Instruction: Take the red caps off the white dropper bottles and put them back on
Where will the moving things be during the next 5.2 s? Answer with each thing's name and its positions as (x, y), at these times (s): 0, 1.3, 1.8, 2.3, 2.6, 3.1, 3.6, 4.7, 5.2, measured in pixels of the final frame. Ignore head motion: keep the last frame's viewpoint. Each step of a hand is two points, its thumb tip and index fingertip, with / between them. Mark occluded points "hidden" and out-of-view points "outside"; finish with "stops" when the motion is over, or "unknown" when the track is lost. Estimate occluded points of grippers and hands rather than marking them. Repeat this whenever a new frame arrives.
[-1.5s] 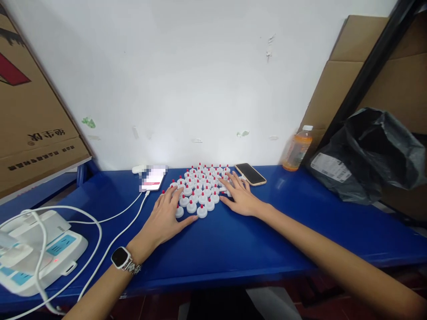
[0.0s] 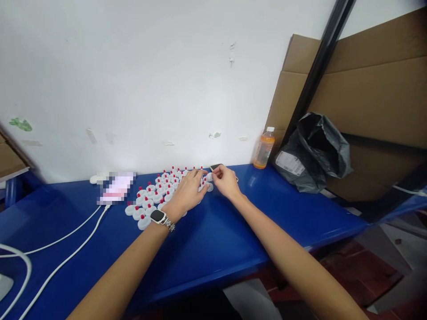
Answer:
left hand: (209, 184)/(209, 174) (147, 186)/(152, 185) (152, 187)/(158, 185) (161, 189)/(164, 191) (162, 191)/(166, 191) (163, 192)/(161, 179) (174, 205)/(168, 187) (188, 217)/(185, 200) (189, 214)/(186, 204)
right hand: (214, 175)/(213, 175) (165, 201)/(165, 199) (172, 186)/(176, 185) (169, 189)/(170, 189) (165, 189)/(174, 192) (182, 180)/(189, 181) (194, 202)/(192, 201) (206, 202)/(207, 182) (204, 186)/(205, 187)

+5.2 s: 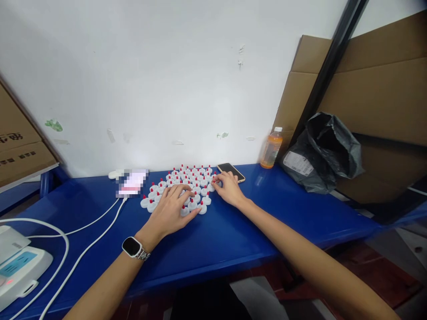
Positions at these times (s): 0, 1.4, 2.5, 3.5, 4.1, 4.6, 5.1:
cluster of white droppers with red caps: (189, 184) (183, 192) (185, 180) stops
small red cap: hidden hidden hidden hidden hidden (190, 187) (196, 202)
left hand: (198, 207)/(196, 198) (178, 223)/(155, 187) (192, 198)/(174, 173) (196, 195)/(195, 197) (196, 189)/(195, 195) (193, 183)/(193, 195) (197, 205)/(201, 206)
right hand: (212, 183)/(213, 184) (197, 216)/(206, 174) (197, 190)/(203, 169) (196, 198)/(195, 191) (198, 181)/(201, 189) (198, 184)/(201, 191) (200, 185)/(204, 183)

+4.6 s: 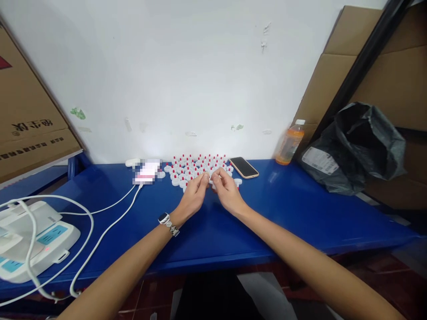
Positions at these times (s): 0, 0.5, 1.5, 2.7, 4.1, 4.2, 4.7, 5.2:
small red cap: (206, 177) (210, 193) (207, 197) stops
small red cap: hidden hidden (203, 172) (203, 191) (202, 196) stops
left hand: (208, 174)/(207, 186) (211, 196)/(214, 198) (206, 175)/(204, 176) (206, 194)/(208, 192) (212, 185)/(209, 188) (207, 181)/(206, 186) (208, 177)/(203, 189) (205, 173)/(200, 187)
right hand: (214, 175)/(215, 183) (215, 176)/(218, 175) (209, 182)/(207, 171) (215, 176)/(215, 176) (210, 169)/(219, 179) (207, 168)/(216, 180) (210, 176)/(211, 179) (209, 176)/(208, 180)

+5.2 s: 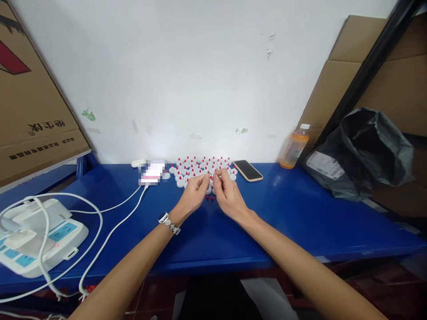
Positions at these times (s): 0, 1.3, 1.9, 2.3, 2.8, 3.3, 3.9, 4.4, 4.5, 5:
left hand: (211, 174)/(205, 189) (197, 169)/(192, 184) (207, 196)/(212, 194) (199, 182)/(200, 181) (194, 186)/(193, 188) (204, 176)/(202, 183) (200, 171)/(198, 183) (211, 192)/(216, 191) (213, 193)/(217, 191) (206, 185)/(208, 181)
right hand: (215, 178)/(214, 182) (226, 172)/(224, 179) (221, 182)/(221, 184) (226, 198)/(222, 196) (217, 187)/(218, 182) (209, 179)/(206, 182) (224, 175)/(222, 182) (218, 182)/(218, 180) (219, 181)/(220, 180) (222, 197)/(220, 197)

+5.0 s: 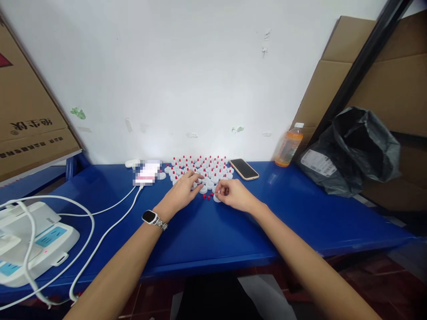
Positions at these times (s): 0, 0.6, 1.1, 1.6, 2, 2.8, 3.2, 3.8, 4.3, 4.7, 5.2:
white dropper top: (217, 196) (215, 201) (208, 207) stops
white dropper top: hidden hidden (216, 188) (218, 199) stops
left hand: (203, 184)/(205, 180) (204, 197)/(198, 199) (201, 183)/(198, 187) (208, 198)/(204, 192) (211, 205)/(207, 201) (192, 179)/(192, 178) (194, 180)/(193, 183) (204, 175)/(202, 182) (205, 166)/(200, 180) (205, 170)/(205, 182) (194, 162)/(194, 178)
right hand: (219, 197)/(217, 196) (217, 201)/(216, 199) (221, 190)/(220, 187) (222, 196)/(218, 194) (219, 201)/(216, 200) (217, 187)/(215, 187) (216, 179)/(218, 181) (208, 174)/(205, 179) (209, 175)/(208, 175) (207, 171)/(210, 179) (220, 164)/(219, 174)

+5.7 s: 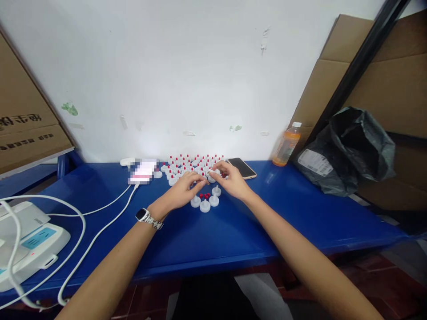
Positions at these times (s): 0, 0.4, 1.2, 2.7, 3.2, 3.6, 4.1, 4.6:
left hand: (207, 182)/(209, 185) (189, 171)/(190, 178) (181, 179)/(181, 181) (204, 183)/(203, 183) (199, 180)/(198, 183) (199, 180)/(197, 184) (196, 178)/(194, 183) (203, 176)/(202, 180)
right hand: (211, 173)/(212, 172) (194, 188)/(195, 189) (200, 178)/(200, 182) (213, 175)/(214, 174) (211, 179)/(211, 178) (212, 182)/(212, 184) (202, 175)/(204, 175) (207, 179)/(203, 175)

